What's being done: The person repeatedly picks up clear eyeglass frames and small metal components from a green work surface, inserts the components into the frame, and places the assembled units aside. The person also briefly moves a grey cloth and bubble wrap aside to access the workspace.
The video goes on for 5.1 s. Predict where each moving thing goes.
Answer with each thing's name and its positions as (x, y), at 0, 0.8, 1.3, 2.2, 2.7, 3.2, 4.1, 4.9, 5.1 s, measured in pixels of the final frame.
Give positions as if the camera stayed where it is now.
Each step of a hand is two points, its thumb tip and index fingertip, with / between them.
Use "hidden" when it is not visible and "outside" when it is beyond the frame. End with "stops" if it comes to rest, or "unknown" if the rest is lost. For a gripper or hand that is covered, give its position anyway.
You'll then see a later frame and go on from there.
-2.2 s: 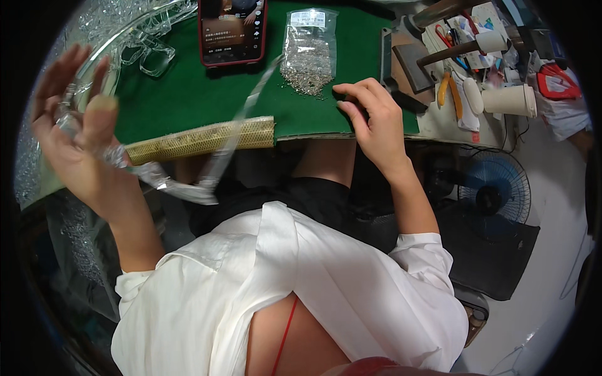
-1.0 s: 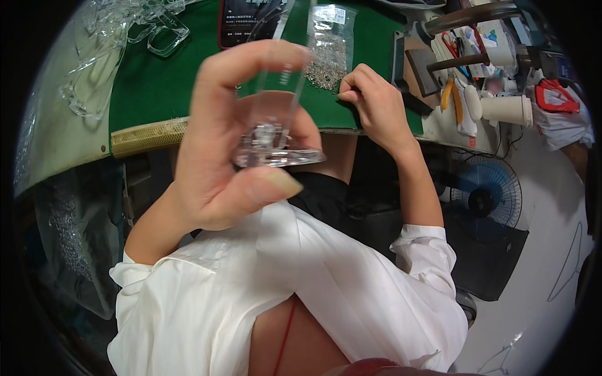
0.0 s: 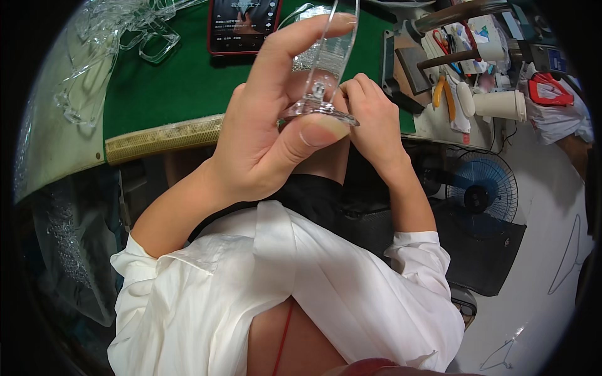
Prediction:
clear eyeglass frame: (315, 105) (372, 140) (372, 140) (376, 139) (384, 140) (382, 135) (391, 124) (437, 78) (461, 76)
left hand: (342, 133)/(318, 14) (392, 165)/(384, 73) (389, 165)/(389, 75) (394, 162)/(389, 76) (404, 165)/(390, 82) (399, 160)/(391, 79) (402, 133)/(407, 87) (438, 96)/(438, 54) (436, 88)/(426, 76)
right hand: (341, 99)/(348, 99) (388, 116)/(406, 114) (387, 120)/(404, 117) (397, 124)/(403, 111) (401, 129)/(409, 115) (390, 127)/(408, 115) (386, 116)/(401, 91) (451, 87)/(438, 73) (476, 79)/(466, 69)

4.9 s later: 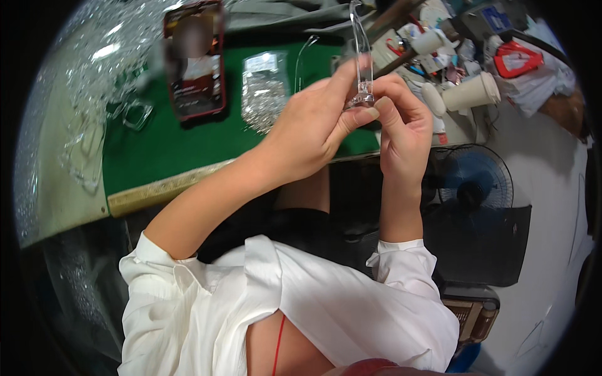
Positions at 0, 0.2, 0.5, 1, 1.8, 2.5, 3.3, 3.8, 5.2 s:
clear eyeglass frame: (359, 97) (398, 82) (425, 59) (431, 59) (44, 229) (56, 182) stops
clear eyeglass frame: (83, 164) (83, 164) (83, 164) (83, 164) (83, 164) (100, 184) (203, 199) (206, 195) (213, 194)
left hand: (369, 113)/(363, 70) (379, 102)/(368, 93) (408, 83)/(391, 79) (419, 78)/(401, 77) (34, 244)/(35, 227) (91, 176)/(108, 167) (230, 213)/(201, 138) (230, 211)/(203, 131) (234, 210)/(210, 136)
right hand: (378, 99)/(365, 90) (414, 79)/(404, 72) (440, 59)/(438, 55) unknown

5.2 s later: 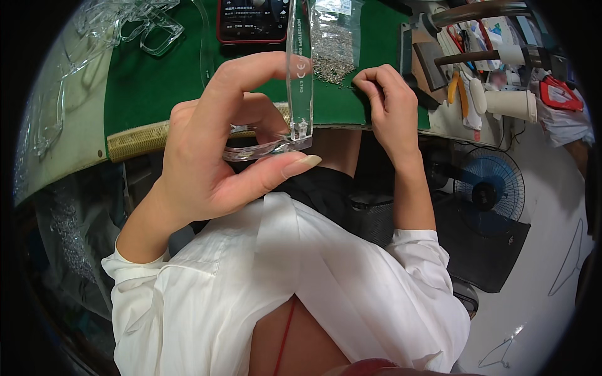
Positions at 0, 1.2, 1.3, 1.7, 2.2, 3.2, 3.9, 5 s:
clear eyeglass frame: (273, 144) (282, 148) (285, 149) (292, 175) (388, 144) (396, 144) (395, 138) (482, 60)
left hand: (301, 169)/(287, 63) (304, 177)/(295, 66) (304, 177)/(295, 66) (314, 207)/(309, 86) (392, 172)/(413, 88) (402, 175)/(413, 88) (403, 169)/(415, 86) (455, 76)/(464, 71)
right hand: (360, 83)/(363, 81) (360, 91)/(365, 86) (358, 89)/(364, 85) (358, 88)/(365, 90) (421, 143)/(433, 128) (431, 151)/(430, 126) (420, 142)/(427, 125) (502, 75)/(489, 58)

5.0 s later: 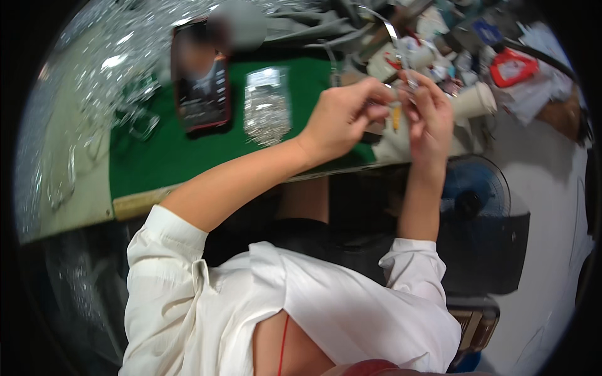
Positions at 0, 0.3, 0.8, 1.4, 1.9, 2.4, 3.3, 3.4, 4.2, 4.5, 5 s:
clear eyeglass frame: (400, 80) (429, 73) (428, 71) (310, 171) (120, 249) (169, 222) (193, 211) (208, 216) (309, 186) stops
left hand: (377, 107)/(384, 99) (406, 86)/(406, 82) (409, 83)/(410, 80) (277, 213)/(312, 159) (95, 254)/(104, 192) (162, 238)/(168, 134) (203, 237)/(193, 139) (233, 255)/(213, 150) (319, 197)/(309, 132) (323, 195)/(311, 128) (329, 202)/(311, 127)
right hand: (419, 85)/(406, 74) (438, 68)/(429, 74) unknown

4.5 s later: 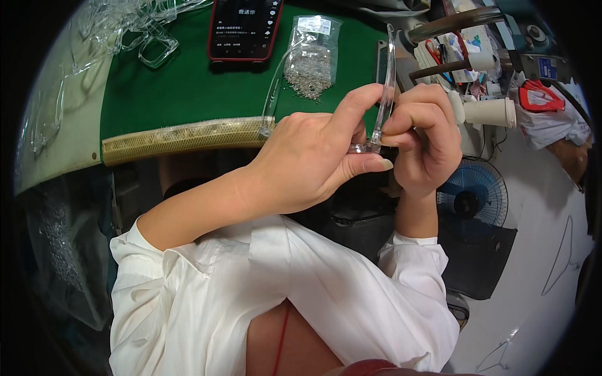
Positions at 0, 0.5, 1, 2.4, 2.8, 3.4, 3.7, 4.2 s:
clear eyeglass frame: (365, 145) (366, 148) (365, 148) (457, 96) (484, 82) (482, 73) (483, 72) (63, 241)
left hand: (374, 162)/(377, 87) (381, 170)/(381, 86) (383, 171)/(379, 88) (421, 106)/(412, 93) (453, 89)/(438, 81) (458, 82)/(442, 78) (459, 81)/(443, 74) (45, 255)/(56, 241)
right hand: (375, 129)/(390, 119) (378, 133)/(390, 121) (378, 134)/(391, 120) (474, 97)/(461, 83) (491, 79)/(481, 72) unknown

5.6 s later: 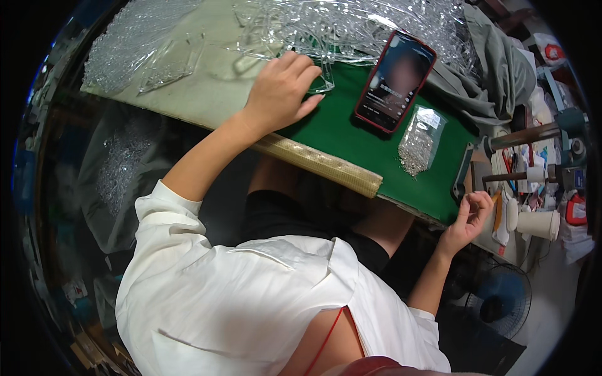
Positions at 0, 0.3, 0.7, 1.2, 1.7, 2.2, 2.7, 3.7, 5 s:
clear eyeglass frame: (318, 71) (305, 77) (287, 74) (331, 191) (360, 187) (364, 184) (370, 187) (371, 186) (374, 193)
left hand: (317, 97)/(316, 73) (324, 89)/(312, 77) (300, 34)/(314, 21) (225, 235)/(388, 149) (361, 221)/(378, 149) (366, 217)/(387, 155) (371, 214)/(392, 159) (372, 213)/(391, 154) (373, 220)/(398, 159)
right hand: (467, 199)/(471, 195) (462, 199)/(466, 197) (435, 191)/(436, 187) (337, 195)/(341, 150) (420, 186)/(421, 181) (421, 190)/(417, 183) (417, 186)/(421, 182) (418, 182)/(423, 178) (420, 180)/(424, 177)

